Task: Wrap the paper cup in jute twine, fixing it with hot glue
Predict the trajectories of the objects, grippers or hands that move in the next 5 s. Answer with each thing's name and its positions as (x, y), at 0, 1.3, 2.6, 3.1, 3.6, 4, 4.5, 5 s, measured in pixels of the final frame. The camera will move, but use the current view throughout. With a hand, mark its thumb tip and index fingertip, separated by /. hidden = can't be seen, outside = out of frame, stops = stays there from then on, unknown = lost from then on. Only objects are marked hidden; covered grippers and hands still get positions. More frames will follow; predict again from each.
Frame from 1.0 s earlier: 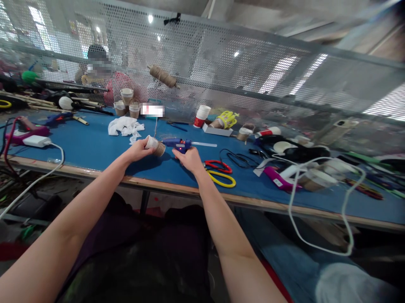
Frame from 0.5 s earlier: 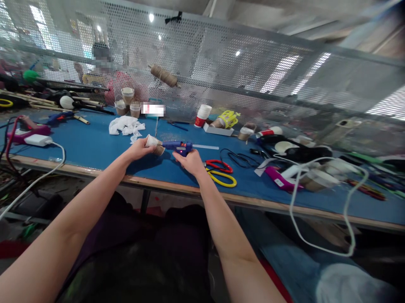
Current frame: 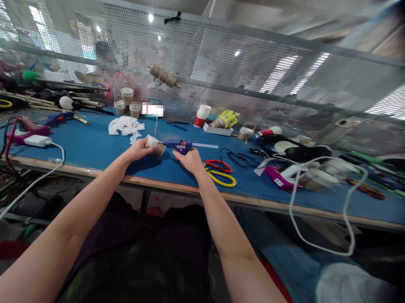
white paper cup partly wrapped in twine: (156, 146) (161, 150) (163, 155) stops
blue hot glue gun: (180, 146) (191, 147) stops
strand of jute twine: (156, 129) (158, 131) (180, 135) (179, 134) (178, 135) (174, 134) (169, 134) (169, 134)
left hand: (155, 148)/(157, 145) (161, 153)/(163, 150) (162, 158)/(165, 156) (161, 158)/(165, 155) (160, 155)/(162, 153) (160, 154)/(161, 151) (162, 155)/(163, 152) (162, 157)/(163, 154)
right hand: (174, 151)/(176, 157) (172, 134)/(169, 147) (199, 130)/(195, 133) (196, 132)/(193, 133) (194, 134)/(192, 136) (182, 133)/(182, 138) (171, 134)/(169, 150) (165, 140)/(169, 145)

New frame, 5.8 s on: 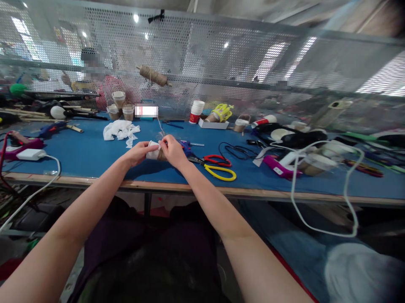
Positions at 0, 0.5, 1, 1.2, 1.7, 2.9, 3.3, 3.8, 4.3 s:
blue hot glue gun: (185, 146) (185, 146) (185, 146) (185, 146) (185, 146) (185, 146) (185, 146) (186, 139) (188, 134)
right hand: (160, 141)/(163, 144) (160, 139)/(163, 143) (161, 140)/(165, 144) (160, 140)/(164, 144) (159, 140)/(163, 145) (155, 139)/(157, 143) (153, 140)/(154, 141) unknown

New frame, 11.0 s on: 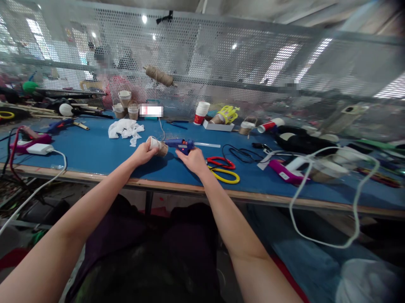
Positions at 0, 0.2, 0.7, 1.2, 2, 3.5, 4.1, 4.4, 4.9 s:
blue hot glue gun: (183, 146) (184, 146) (184, 146) (183, 146) (184, 148) (191, 139) (186, 143) (191, 146) (191, 146)
right hand: (177, 151)/(178, 151) (178, 152)/(178, 152) (177, 152)/(179, 152) (177, 151)/(178, 152) (178, 153)/(178, 153) (183, 145)/(183, 149) (187, 138)/(188, 137) (163, 139)/(165, 141) (167, 137)/(170, 138)

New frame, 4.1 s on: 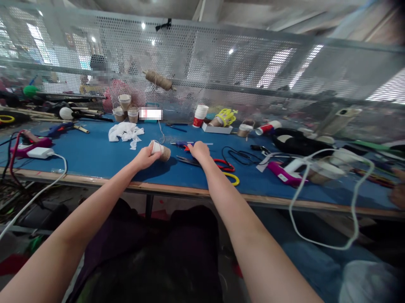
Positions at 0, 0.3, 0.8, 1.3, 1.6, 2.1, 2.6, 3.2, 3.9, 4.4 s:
right hand: (186, 141)/(187, 140) (163, 142)/(164, 144) (167, 140)/(170, 141) (167, 142)/(171, 144) (167, 143)/(171, 145) (167, 145)/(170, 147) stops

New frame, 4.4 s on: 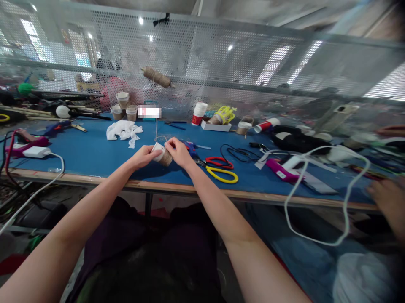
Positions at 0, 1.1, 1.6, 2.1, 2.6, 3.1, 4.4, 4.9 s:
white paper cup partly wrapped in twine: (162, 154) (162, 154) (162, 153) (164, 153) (161, 151) (156, 147) stops
blue hot glue gun: (190, 147) (190, 147) (187, 145) (185, 144) (192, 132) (184, 145) (182, 148) (182, 149)
left hand: (162, 151)/(162, 155) (165, 150)/(163, 152) (165, 151)/(164, 152) (165, 156)/(167, 154) (162, 152)/(163, 151) (157, 149)/(158, 147) stops
right hand: (165, 143)/(168, 147) (166, 144)/(167, 147) (176, 135)/(176, 139) (187, 145)/(189, 142) (185, 141)/(185, 143) (177, 151)/(179, 158) (176, 154)/(177, 158) (176, 155)/(176, 159)

